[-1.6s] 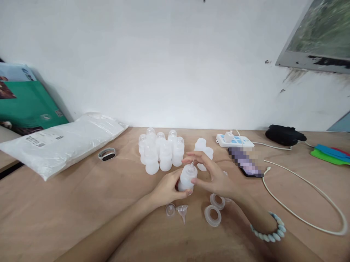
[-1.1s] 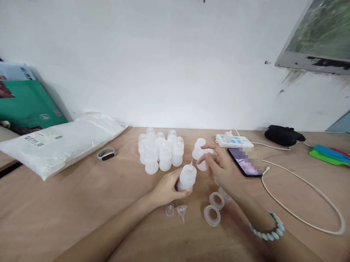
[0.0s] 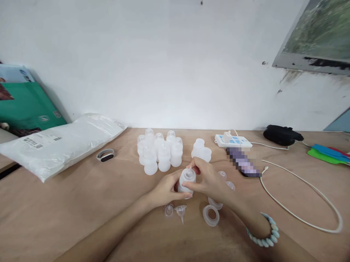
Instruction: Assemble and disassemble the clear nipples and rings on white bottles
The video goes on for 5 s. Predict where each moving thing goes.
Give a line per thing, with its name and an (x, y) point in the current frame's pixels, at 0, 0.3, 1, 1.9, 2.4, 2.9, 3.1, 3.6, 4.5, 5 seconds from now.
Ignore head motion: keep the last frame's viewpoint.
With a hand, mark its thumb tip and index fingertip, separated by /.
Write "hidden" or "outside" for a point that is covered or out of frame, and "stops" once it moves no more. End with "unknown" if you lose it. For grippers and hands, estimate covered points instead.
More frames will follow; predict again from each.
white baby bottle: (186, 185) (187, 187) (185, 182) (185, 182) (184, 181) (184, 182) (185, 181) (185, 182) (186, 182) (186, 170)
clear dome cap: (222, 175) (222, 175) (219, 178) (195, 160) (185, 168) (187, 169) (187, 169) (188, 171) (189, 172) (188, 159)
left hand: (192, 196)/(193, 180) (193, 199)/(195, 184) (189, 191)/(188, 179) (190, 191)/(192, 172) (189, 190)/(190, 174) (189, 190)/(190, 177) (187, 190)/(190, 178) (188, 190)/(190, 179) (190, 192)/(189, 184) (183, 182)/(183, 168)
right hand: (184, 183)/(191, 173) (185, 186)/(189, 176) (219, 175)/(224, 174) (196, 165)/(193, 154) (187, 173)/(183, 155) (189, 176)/(184, 160) (183, 182)/(187, 160) (180, 177)/(186, 160) (181, 176)/(185, 159) (187, 168)/(189, 150)

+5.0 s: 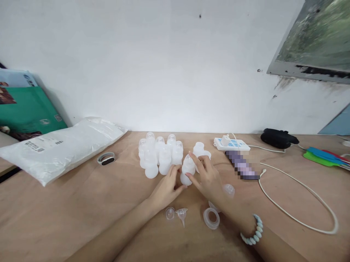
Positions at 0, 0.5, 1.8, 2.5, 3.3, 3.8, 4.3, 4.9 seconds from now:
white baby bottle: (187, 173) (188, 164) (189, 155) (186, 151) stops
translucent screw ring: (212, 218) (212, 218) (212, 218) (212, 218) (209, 217) (195, 171) (188, 180) (191, 185)
clear silicone nipple: (182, 215) (182, 215) (182, 215) (182, 215) (182, 215) (181, 172) (187, 179) (190, 184)
clear dome cap: (189, 162) (190, 154) (191, 144) (187, 141) stops
left hand: (184, 185)/(184, 171) (189, 191)/(194, 179) (188, 191)/(188, 187) (188, 191)/(190, 188) (173, 218)/(188, 215) (184, 176)/(184, 169) (193, 185)/(196, 176) (195, 193)/(194, 181)
right hand: (188, 171)/(189, 153) (193, 168)/(193, 149) (187, 174)/(185, 175) (187, 174)/(184, 176) (213, 224)/(214, 210) (196, 176)/(194, 169) (190, 184)/(190, 179) (194, 180)/(193, 184)

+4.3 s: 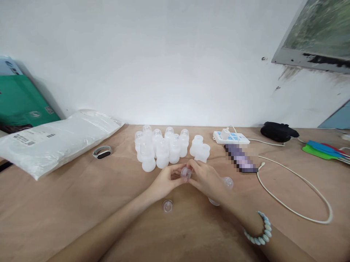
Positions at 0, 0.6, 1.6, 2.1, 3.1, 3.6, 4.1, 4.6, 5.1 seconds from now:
white baby bottle: (202, 153) (202, 153) (202, 153) (202, 153) (202, 153) (202, 153) (200, 160) (185, 178) (184, 179)
translucent screw ring: (186, 173) (188, 179) (184, 186) (185, 185) (187, 184) (202, 155) (203, 149) (185, 168) (185, 168)
clear silicone nipple: (185, 172) (188, 177) (184, 185) (186, 183) (187, 182) (202, 152) (204, 145) (186, 164) (186, 164)
left hand: (190, 179)/(194, 169) (192, 186)/(191, 175) (183, 189)/(180, 187) (188, 190)/(186, 184) (189, 185)/(188, 184) (186, 177)/(190, 174) (187, 181)/(191, 172) (189, 186)/(191, 164) (190, 186)/(191, 165)
right hand: (187, 177)/(188, 172) (192, 173)/(191, 177) (186, 180)/(183, 184) (186, 174)/(188, 180) (185, 198)/(188, 182) (199, 163)/(201, 153) (202, 153)/(203, 144) (186, 176)/(184, 165) (184, 176)/(185, 162)

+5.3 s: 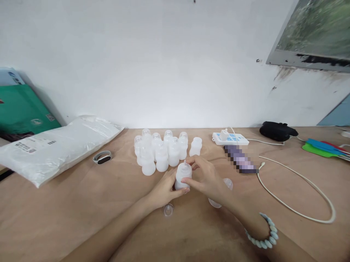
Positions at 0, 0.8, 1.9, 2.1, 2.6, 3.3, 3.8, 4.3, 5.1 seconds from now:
translucent screw ring: (184, 170) (185, 170) (185, 172) (189, 176) (190, 176) (189, 172) (188, 172) (188, 172) hidden
clear silicone nipple: (185, 166) (186, 166) (186, 169) (190, 172) (191, 173) (191, 167) (190, 167) (190, 168) hidden
clear dome cap: (227, 184) (227, 184) (227, 184) (227, 184) hidden hidden (216, 180) (203, 158) (184, 174)
left hand: (190, 189)/(190, 168) (189, 189)/(190, 169) (189, 192)/(192, 172) (191, 194)/(193, 177) (191, 195)/(195, 174) (191, 192)/(192, 175) (191, 191)/(191, 173) (192, 192)/(192, 171) (189, 191)/(191, 178)
right hand: (183, 179)/(186, 167) (182, 178)/(186, 163) (191, 180)/(183, 157) (180, 185)/(182, 173) (189, 184)/(184, 173) (187, 170)/(194, 166) (220, 182)/(217, 179) (199, 163)/(200, 149) (182, 184)/(176, 163)

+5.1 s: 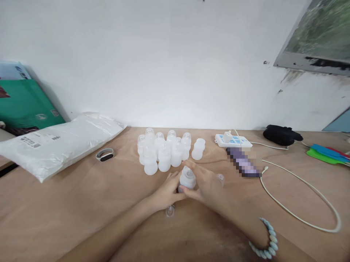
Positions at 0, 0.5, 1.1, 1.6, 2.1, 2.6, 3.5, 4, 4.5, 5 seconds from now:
white baby bottle: (186, 184) (187, 180) (190, 161) (188, 158) stops
translucent screw ring: (218, 203) (218, 203) (218, 203) (218, 203) (218, 203) (211, 199) (169, 214) (181, 193) (189, 188) (190, 189)
clear silicone nipple: (170, 211) (170, 211) (170, 211) (170, 211) (170, 211) (170, 211) (169, 211) (182, 192) (190, 186) (191, 187)
clear dome cap: (188, 175) (190, 171) (192, 149) (190, 145) stops
left hand: (191, 192)/(194, 179) (192, 191)/(194, 179) (186, 187)/(189, 172) (185, 188)/(189, 180) (183, 185)/(189, 181) (184, 185)/(190, 181) (181, 175)/(185, 172) (182, 171)/(185, 174) (191, 195)/(191, 186) (190, 197)/(189, 188)
right hand: (185, 185)/(180, 164) (185, 181)/(186, 158) (188, 166)/(194, 163) (187, 163)/(192, 161) (197, 171)/(198, 174) (218, 197)/(210, 193) (169, 228)/(169, 215) (184, 190)/(183, 194) (192, 184)/(190, 189) (193, 183)/(192, 189)

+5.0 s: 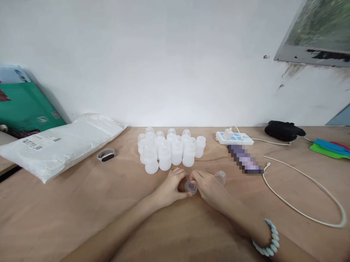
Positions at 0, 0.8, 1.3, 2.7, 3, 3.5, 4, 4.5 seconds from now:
white baby bottle: (200, 147) (200, 147) (200, 147) (205, 161) (192, 182) (190, 183) (191, 183) (189, 186)
translucent screw ring: (191, 187) (193, 187) (192, 186) (209, 150) (195, 170) (193, 171) (193, 172) (193, 176)
clear silicone nipple: (192, 185) (193, 184) (192, 185) (211, 146) (196, 166) (194, 168) (194, 169) (194, 173)
left hand: (191, 195)/(190, 186) (193, 195)/(192, 184) (194, 196)/(190, 182) (193, 193)/(193, 172) (197, 199)/(197, 169) (198, 198)/(198, 172) (198, 198)/(198, 171) (194, 199)/(199, 176)
right hand: (194, 181)/(193, 187) (198, 178)/(195, 184) (192, 188)/(192, 184) (209, 152)/(211, 145) (197, 176)/(194, 161) (192, 180)/(193, 163) (206, 157)/(202, 154) (198, 186)/(189, 159)

